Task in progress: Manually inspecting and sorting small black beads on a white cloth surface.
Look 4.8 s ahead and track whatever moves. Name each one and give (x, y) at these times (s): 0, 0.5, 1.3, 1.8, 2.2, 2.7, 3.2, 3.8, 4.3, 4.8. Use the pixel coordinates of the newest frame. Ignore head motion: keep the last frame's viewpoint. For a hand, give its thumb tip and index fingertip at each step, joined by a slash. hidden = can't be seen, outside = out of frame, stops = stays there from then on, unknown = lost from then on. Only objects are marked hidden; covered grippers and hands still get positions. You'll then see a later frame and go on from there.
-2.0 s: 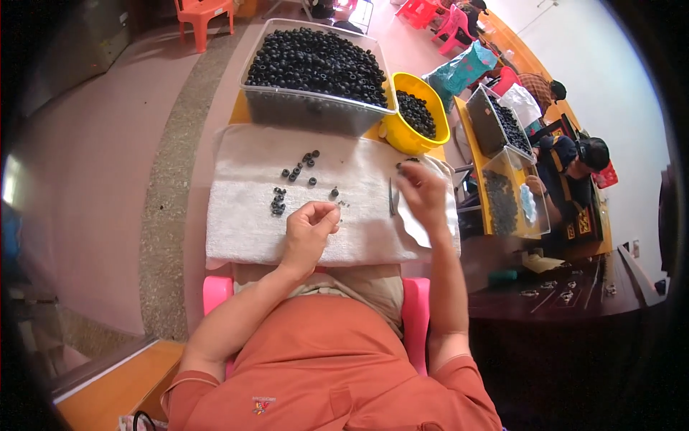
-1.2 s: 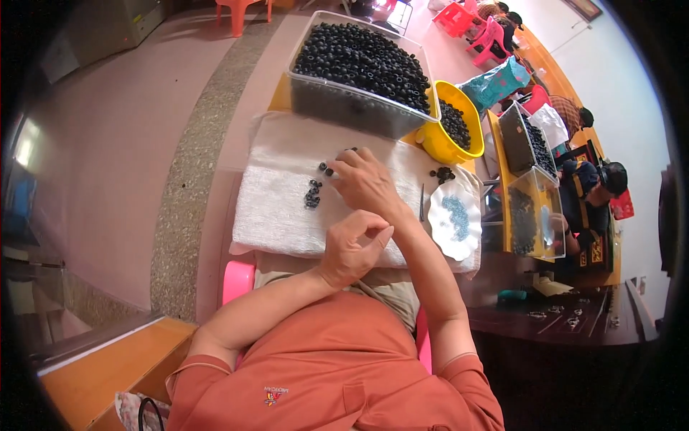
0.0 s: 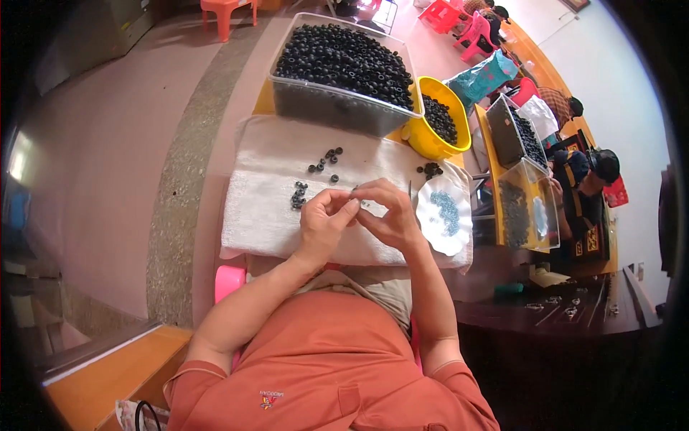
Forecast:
black plastic cap: (354, 192) (357, 203) (364, 213) (364, 218) (366, 217) (367, 218) (371, 224) (373, 225) (376, 226) (382, 227)
left hand: (354, 201)/(352, 197) (353, 203)/(355, 203) (353, 207)/(353, 202) (357, 213)/(355, 209) (359, 214)/(357, 212) (361, 216)/(358, 213) (366, 222)/(364, 219) (375, 233)/(377, 232) (371, 225)/(372, 224) (373, 222)/(374, 219)
right hand: (357, 210)/(357, 195) (359, 214)/(358, 200) (358, 220)/(363, 204) (380, 231)/(382, 221) (443, 227)/(442, 217) (437, 222)/(436, 218) (422, 221)/(422, 217) (383, 237)/(382, 236) (376, 232)/(377, 221) (379, 220)/(372, 213)

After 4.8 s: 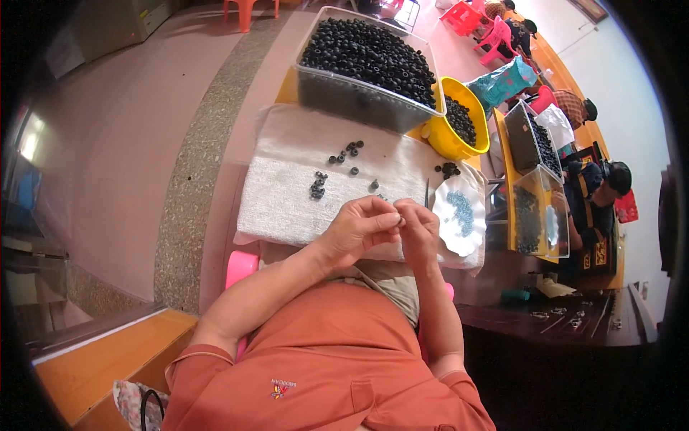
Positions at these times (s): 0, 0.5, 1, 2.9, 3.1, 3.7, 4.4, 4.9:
black plastic cap: (402, 221) (416, 243) (415, 240) (387, 209) (386, 209) (389, 213) (380, 204) (380, 203)
small black ring insert: hidden hidden (340, 191) (393, 205) (391, 208) (391, 212) hidden hidden
left hand: (392, 216)/(393, 213) (406, 239)/(412, 233) (405, 238)/(409, 233) (383, 207)/(380, 205) (383, 208)/(382, 206) (384, 215)/(383, 209) (378, 208)/(375, 199) (378, 208)/(377, 204)
right hand: (397, 215)/(391, 208) (325, 203)/(322, 190) (346, 205)/(343, 194) (398, 208)/(394, 200) (394, 213)/(390, 205) (395, 217)/(387, 213) (375, 216)/(383, 198) (378, 217)/(384, 201)

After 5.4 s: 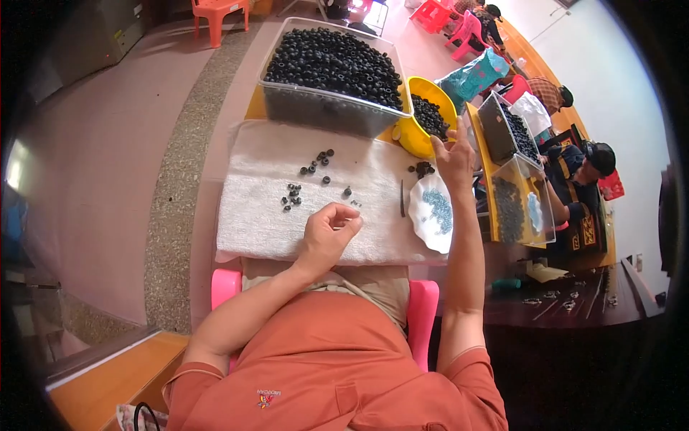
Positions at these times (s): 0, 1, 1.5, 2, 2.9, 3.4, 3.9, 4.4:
black plastic cap: (326, 180) (344, 188) (355, 207) (358, 213) (358, 217) (360, 222) (360, 223) (365, 226)
left hand: (360, 221)/(356, 217) (337, 198)/(335, 195) (351, 210)/(350, 206) (351, 211)/(351, 204) (351, 216)/(349, 209) (354, 220)/(353, 214) (355, 221)/(353, 216) (360, 225)/(357, 219)
right hand: (437, 138)/(448, 125) (347, 195)/(343, 183) (361, 220)/(357, 209) (360, 222)/(355, 209) (354, 225)/(352, 209) (430, 223)/(427, 216) (434, 217)/(431, 217) (433, 218)/(432, 217)

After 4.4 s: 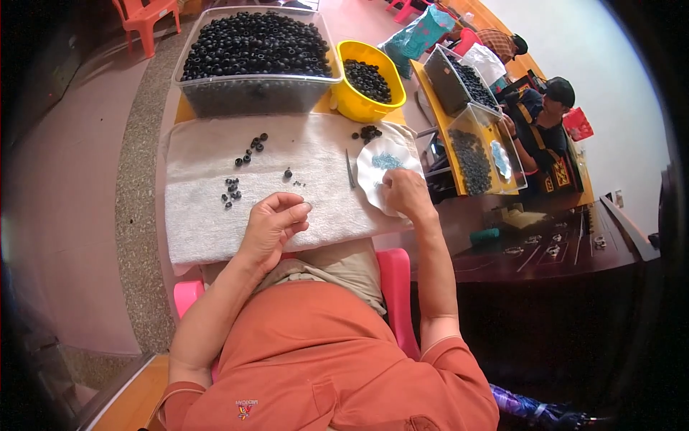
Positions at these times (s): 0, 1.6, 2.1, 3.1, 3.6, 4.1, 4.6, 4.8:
black plastic cap: (309, 207) (322, 218) (320, 217) (322, 214) (334, 234) (339, 236) (332, 229) (329, 224)
small black ring insert: (228, 205) (228, 205) (228, 205) (228, 205) (228, 205) (233, 205) (289, 184) (296, 186)
left hand: (305, 208)/(300, 202) (315, 217)/(315, 212) (316, 218)/(316, 212) (315, 213)/(314, 209) (327, 241)/(330, 229) (331, 241)/(333, 230) (326, 239)/(326, 229) (322, 229)/(320, 221)
right hand: (388, 183)/(387, 182) (325, 216)/(325, 213) (324, 218)/(321, 215) (322, 202)/(316, 200) (249, 205)/(237, 198) (251, 205)/(244, 199) (297, 186)/(294, 179) (304, 187)/(300, 183)

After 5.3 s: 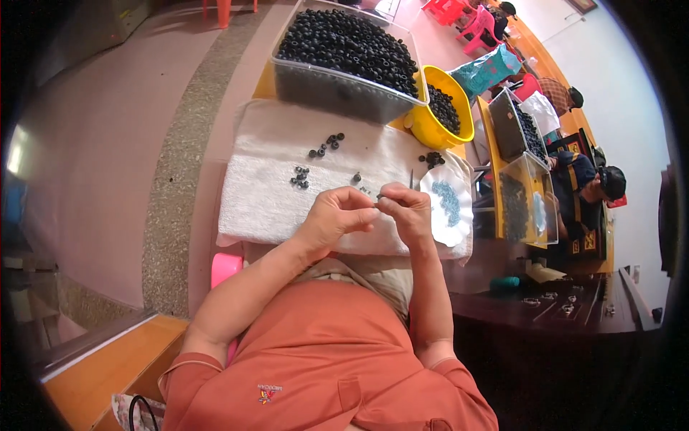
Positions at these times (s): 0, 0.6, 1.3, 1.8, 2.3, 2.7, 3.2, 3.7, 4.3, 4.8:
black plastic cap: (377, 212) (377, 218) (374, 210) (370, 207) (367, 203) (367, 203) (379, 196) hidden hidden hidden
small black ring insert: (379, 198) (380, 214) (376, 209) hidden hidden hidden hidden hidden hidden hidden
left hand: (373, 213)/(370, 207) (374, 219)/(372, 213) (369, 213)/(368, 206) (366, 208)/(364, 198) (362, 206)/(357, 198) (363, 205)/(359, 199) (361, 201)/(359, 193) (360, 200)/(359, 196) (373, 212)/(370, 212) (382, 222)/(378, 224)
right hand: (380, 203)/(379, 196) (384, 220)/(383, 213) (373, 226)/(372, 207) (363, 220)/(371, 200) (363, 214)/(369, 198) (366, 209)/(370, 197) (376, 203)/(382, 190) (454, 145)/(461, 132) (363, 179)/(362, 167) (325, 177)/(318, 165)

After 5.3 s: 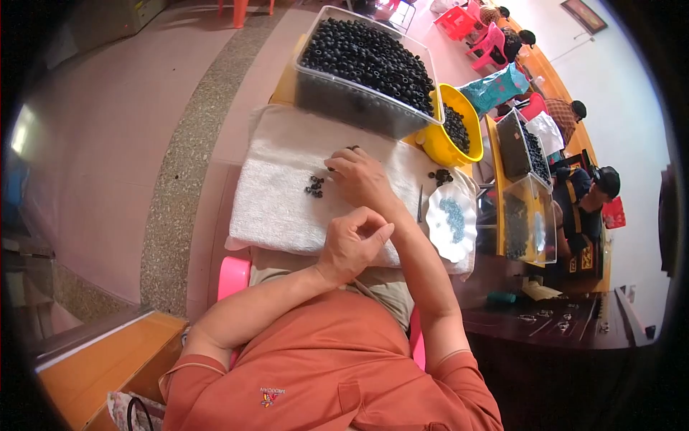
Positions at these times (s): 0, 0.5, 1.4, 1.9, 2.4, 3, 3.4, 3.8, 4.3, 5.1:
black plastic cap: (331, 168) (370, 192) (375, 207) (378, 214) (378, 217) (381, 220) (381, 220) (382, 221) (389, 231) (392, 239)
tiny pale blue piece: hidden hidden hidden hidden hidden hidden hidden hidden (426, 226) (393, 237)
left hand: (390, 227)/(384, 229) (367, 200)/(367, 200) (368, 204)/(367, 199) (371, 211)/(371, 207) (372, 213)/(370, 209) (375, 218)/(373, 214) unknown
right hand: (337, 175)/(331, 166) (375, 203)/(373, 193) (372, 215)/(380, 202) (376, 222)/(379, 210) (447, 228)/(445, 220) (442, 226)/(438, 226) (441, 228)/(442, 225) (447, 223)/(445, 218) (427, 234)/(427, 227) (396, 246)/(396, 237)

